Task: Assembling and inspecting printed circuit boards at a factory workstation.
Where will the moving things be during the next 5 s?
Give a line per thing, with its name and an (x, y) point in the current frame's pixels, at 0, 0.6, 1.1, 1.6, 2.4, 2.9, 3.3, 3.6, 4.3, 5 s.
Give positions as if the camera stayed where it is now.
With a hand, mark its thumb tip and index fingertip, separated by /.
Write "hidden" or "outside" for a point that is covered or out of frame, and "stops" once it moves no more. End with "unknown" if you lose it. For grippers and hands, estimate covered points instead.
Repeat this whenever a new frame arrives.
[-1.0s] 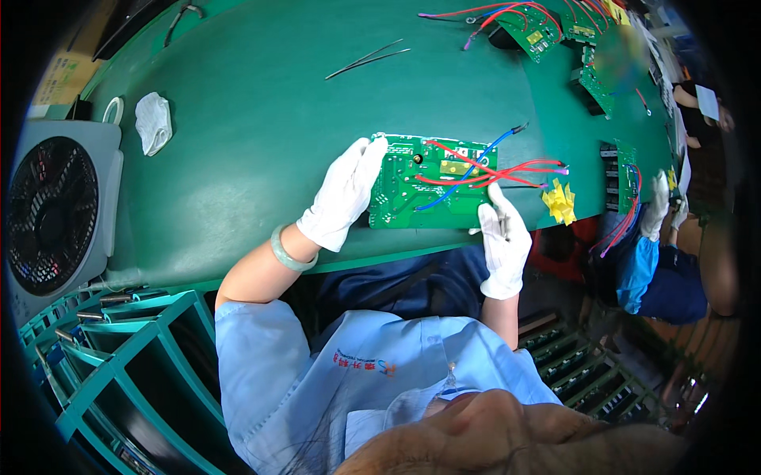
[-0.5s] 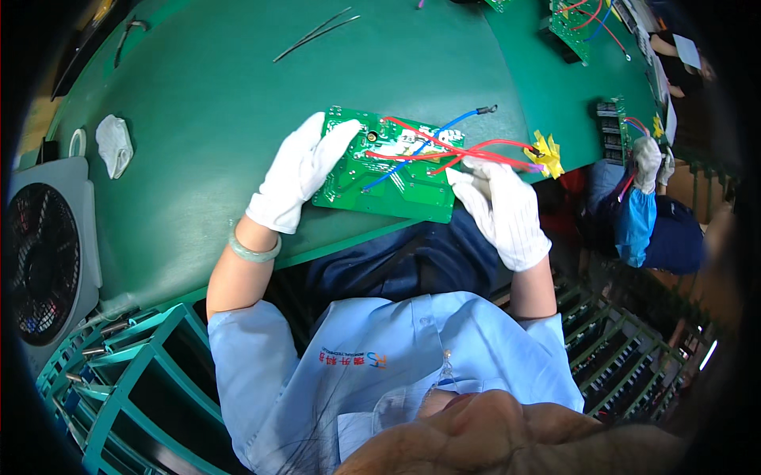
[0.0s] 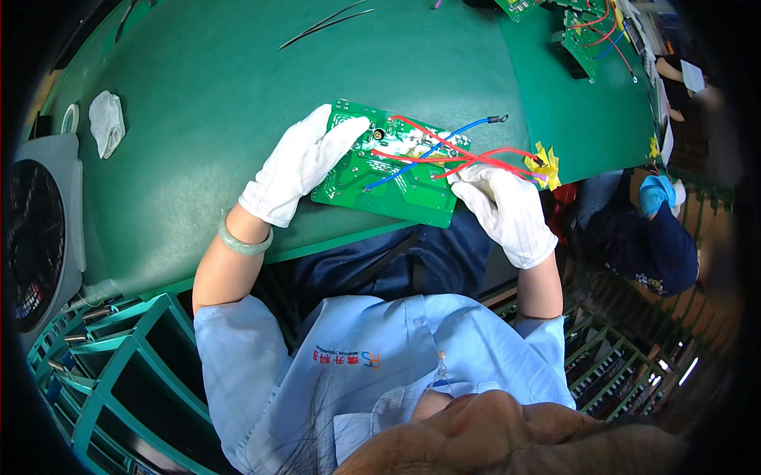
green circuit board with red and blue wires: (390, 164) (388, 167) (392, 169) (317, 58) (308, 58) (406, 155) (405, 155) (414, 161) (412, 157) (408, 144)
small piece of yellow tape: (424, 152) (408, 145) (455, 132) (469, 132) (490, 117) hidden hidden hidden hidden hidden
left hand: (352, 130)/(359, 125) (358, 133)/(359, 132) (365, 139)/(373, 125) (247, 80)/(262, 66) (257, 96)/(247, 64) (339, 146)/(357, 115) (345, 133)/(348, 115) (351, 156)/(356, 129) (357, 158)/(360, 126) (323, 104)/(317, 100)
right hand: (460, 192)/(472, 178) (464, 184)/(450, 164) (514, 166)/(499, 142) (484, 161)/(477, 136) (511, 160)/(517, 128) (538, 199)/(546, 184) (513, 207)/(528, 181) (447, 218)/(449, 182) (441, 196)/(449, 183) (446, 195)/(451, 185)

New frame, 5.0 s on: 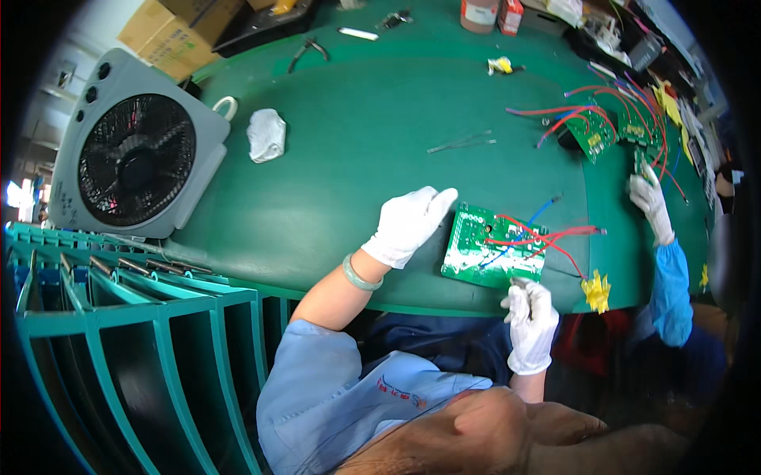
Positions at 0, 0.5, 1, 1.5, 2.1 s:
white work glove: hidden (479, 335) (537, 361) (528, 337) (519, 336)
left hand: (446, 203)/(442, 199) (505, 342)/(527, 317) (463, 346)/(468, 348) (479, 348)/(471, 350) (468, 334)/(467, 327)
right hand: (515, 293)/(520, 287) (525, 330)/(535, 303) (589, 350)/(583, 350) (546, 324)/(539, 330) (537, 317)/(529, 323)

